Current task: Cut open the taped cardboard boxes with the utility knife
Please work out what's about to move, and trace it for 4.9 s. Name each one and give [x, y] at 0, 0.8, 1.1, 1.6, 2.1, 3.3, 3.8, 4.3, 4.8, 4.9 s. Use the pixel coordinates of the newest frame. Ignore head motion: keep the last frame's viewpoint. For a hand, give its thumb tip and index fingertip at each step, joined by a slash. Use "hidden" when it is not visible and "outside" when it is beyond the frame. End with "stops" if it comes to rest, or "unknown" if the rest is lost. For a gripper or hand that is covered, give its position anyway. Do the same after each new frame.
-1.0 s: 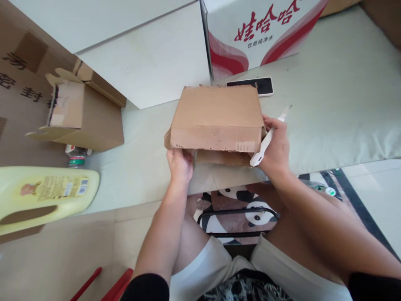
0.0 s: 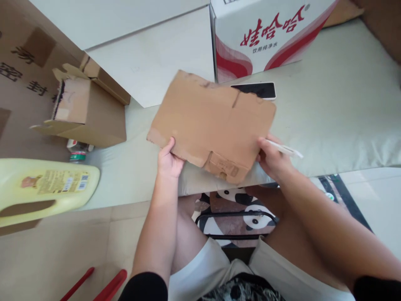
brown cardboard box with torn flaps: [212, 125] outside outside hidden hidden hidden hidden hidden hidden hidden
taped brown cardboard box: [89, 110] [89, 110] [89, 110] [89, 110] [99, 111] [211, 153] [194, 154] [184, 119] [195, 120] [196, 120]
white utility knife: [283, 149] outside outside [174, 104] [89, 122] hidden [270, 151] [257, 171] [273, 165] [280, 164]
left hand: [173, 136]/[173, 133] [177, 134]/[184, 140] [173, 132]/[181, 137] [127, 152]/[129, 157] [103, 170]/[104, 176] [157, 137]/[142, 120] [159, 135]/[166, 129] [160, 132]/[185, 140] [171, 138]/[182, 140] [168, 138]/[178, 138]
right hand: [256, 138]/[257, 141] outside [385, 9]/[390, 37] [174, 120]/[169, 116] [94, 135]/[81, 134] unknown

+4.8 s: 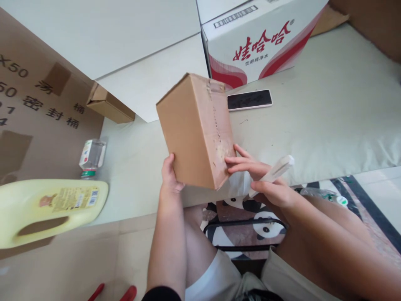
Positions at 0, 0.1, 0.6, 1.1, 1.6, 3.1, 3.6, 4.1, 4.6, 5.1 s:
taped brown cardboard box: [195, 131] [197, 131] [208, 138] [205, 137] [207, 137] [207, 133] [208, 135] stops
white utility knife: [273, 174] [280, 173] [284, 174] [270, 177] [289, 175] [289, 166] [285, 167] stops
left hand: [174, 152]/[184, 152] [171, 151]/[180, 151] [180, 152]/[188, 153] [178, 151]/[187, 151] [177, 150]/[187, 149] [178, 149]/[189, 148] [179, 150]/[190, 149] [182, 150]/[191, 151] stops
right hand: [248, 187]/[230, 174] [255, 181]/[235, 171] [262, 162]/[256, 159] [244, 172]/[246, 165] [264, 166]/[265, 162] [266, 155]/[261, 155] [262, 156]/[259, 158] [262, 156]/[259, 160] [261, 155]/[260, 158] [260, 156]/[259, 156]

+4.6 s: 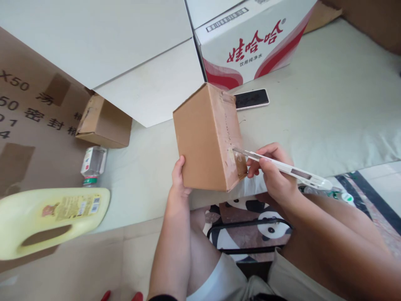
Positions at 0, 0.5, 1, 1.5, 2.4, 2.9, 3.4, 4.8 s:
white utility knife: [284, 168] [283, 168] [281, 169] [280, 169] [278, 169] stops
right hand: [258, 156]/[258, 158] [258, 157]/[257, 157] [255, 158]/[257, 156] [254, 157]/[257, 156] [253, 161]/[256, 155] stops

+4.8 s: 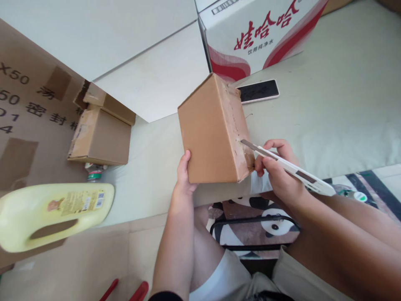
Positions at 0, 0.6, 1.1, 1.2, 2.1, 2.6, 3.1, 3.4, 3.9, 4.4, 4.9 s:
taped brown cardboard box: [214, 130] [215, 130] [214, 130] [214, 130] [214, 130] [214, 130] [215, 129] [215, 129] [214, 127] [199, 126] [214, 130]
white utility knife: [288, 167] [288, 167] [288, 167] [288, 167] [288, 168] [288, 168] [288, 168] [288, 168] [286, 168] [289, 170] [303, 168]
left hand: [189, 148]/[197, 150] [188, 148]/[197, 150] [189, 148]/[197, 150] [189, 148]/[197, 150] [189, 148]/[197, 149] [189, 148]/[198, 149] [189, 147]/[198, 149] [189, 147]/[198, 149] [187, 146]/[196, 149] [177, 146]/[187, 144] [186, 147]/[194, 146]
right hand: [260, 158]/[266, 151] [261, 158]/[266, 152] [261, 158]/[266, 151] [261, 158]/[266, 151] [261, 158]/[266, 152] [259, 157]/[266, 152] [259, 158]/[266, 152] [260, 160]/[267, 152] [259, 161]/[266, 152] [257, 160]/[259, 159] [272, 154]/[266, 144]

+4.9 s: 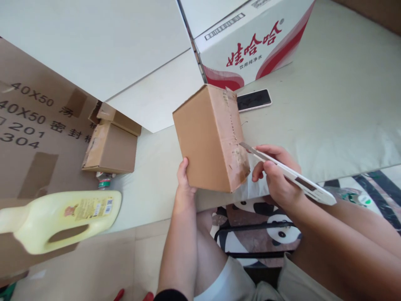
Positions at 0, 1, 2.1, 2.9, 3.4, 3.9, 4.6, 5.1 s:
taped brown cardboard box: [211, 139] [217, 137] [210, 142] hidden hidden [209, 145] [211, 149] [212, 149]
white utility knife: [288, 173] [285, 165] [286, 170] [291, 179] [292, 182] [289, 181] [295, 184] [297, 183]
left hand: [185, 156]/[193, 154] [199, 154]/[204, 151] [193, 169]/[201, 160] unknown
right hand: [260, 160]/[255, 151] [260, 156]/[256, 145] [257, 162]/[253, 148] [260, 173]/[251, 160] [258, 171]/[249, 161] [256, 171]/[246, 162] [256, 180]/[251, 177] [256, 171]/[245, 171]

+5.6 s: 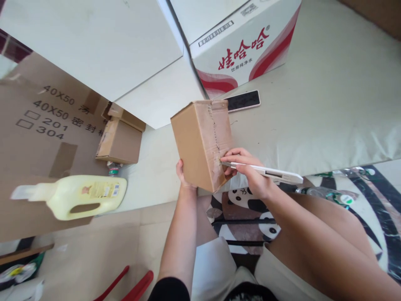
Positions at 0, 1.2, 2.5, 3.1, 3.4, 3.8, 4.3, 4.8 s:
white utility knife: [266, 171] [258, 174] [259, 175] [258, 177] [256, 178] [255, 180] stops
right hand: [233, 166]/[220, 163] [232, 175]/[217, 163] [231, 172]/[227, 168] [229, 173]/[227, 170] stops

